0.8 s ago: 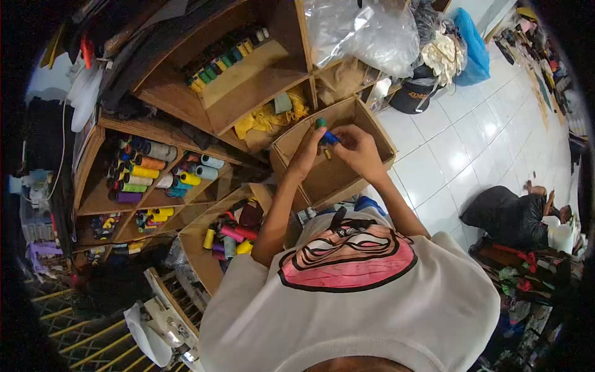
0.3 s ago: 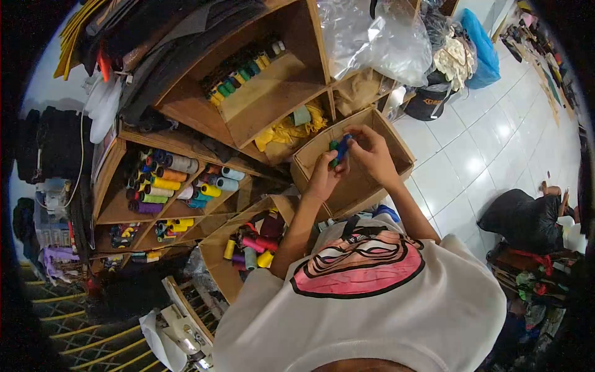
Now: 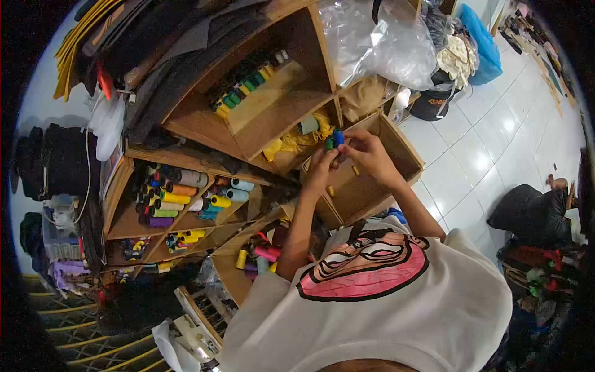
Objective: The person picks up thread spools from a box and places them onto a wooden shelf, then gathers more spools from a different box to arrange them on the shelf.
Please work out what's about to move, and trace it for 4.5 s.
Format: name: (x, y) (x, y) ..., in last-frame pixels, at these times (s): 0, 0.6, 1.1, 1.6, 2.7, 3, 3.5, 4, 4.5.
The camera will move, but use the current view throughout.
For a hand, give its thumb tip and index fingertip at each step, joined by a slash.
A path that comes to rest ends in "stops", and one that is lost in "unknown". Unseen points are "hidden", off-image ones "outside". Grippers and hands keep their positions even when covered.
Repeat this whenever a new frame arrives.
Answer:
blue thread spool: (338, 138) (288, 83) hidden hidden (278, 66) (274, 64) stops
green thread spool: (329, 143) (269, 100) (269, 99) (270, 100) (277, 104) (277, 104) (274, 105) (276, 105) hidden
left hand: (334, 148)/(337, 148) (275, 102)/(261, 95) (274, 102)/(263, 100) (274, 103)/(261, 99) (278, 103)/(258, 94) (279, 100)/(257, 92) (277, 102)/(257, 95) (280, 102)/(263, 97) (321, 138)/(318, 134)
right hand: (343, 147)/(341, 137) (285, 90)/(292, 79) (274, 71)/(278, 61) (273, 69)/(278, 61) (273, 71)/(274, 66) (278, 68)/(282, 59) (282, 63)/(284, 63) (323, 124)/(319, 113) (405, 152)/(403, 144)

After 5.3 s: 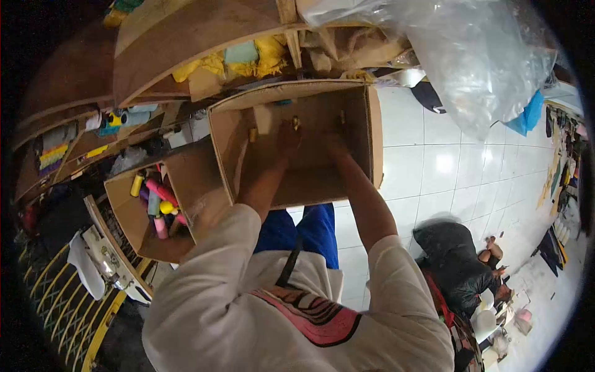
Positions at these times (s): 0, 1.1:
left hand: (299, 125)/(292, 120) (310, 133)/(308, 129)
right hand: (321, 134)/(325, 129) (332, 130)/(337, 127)

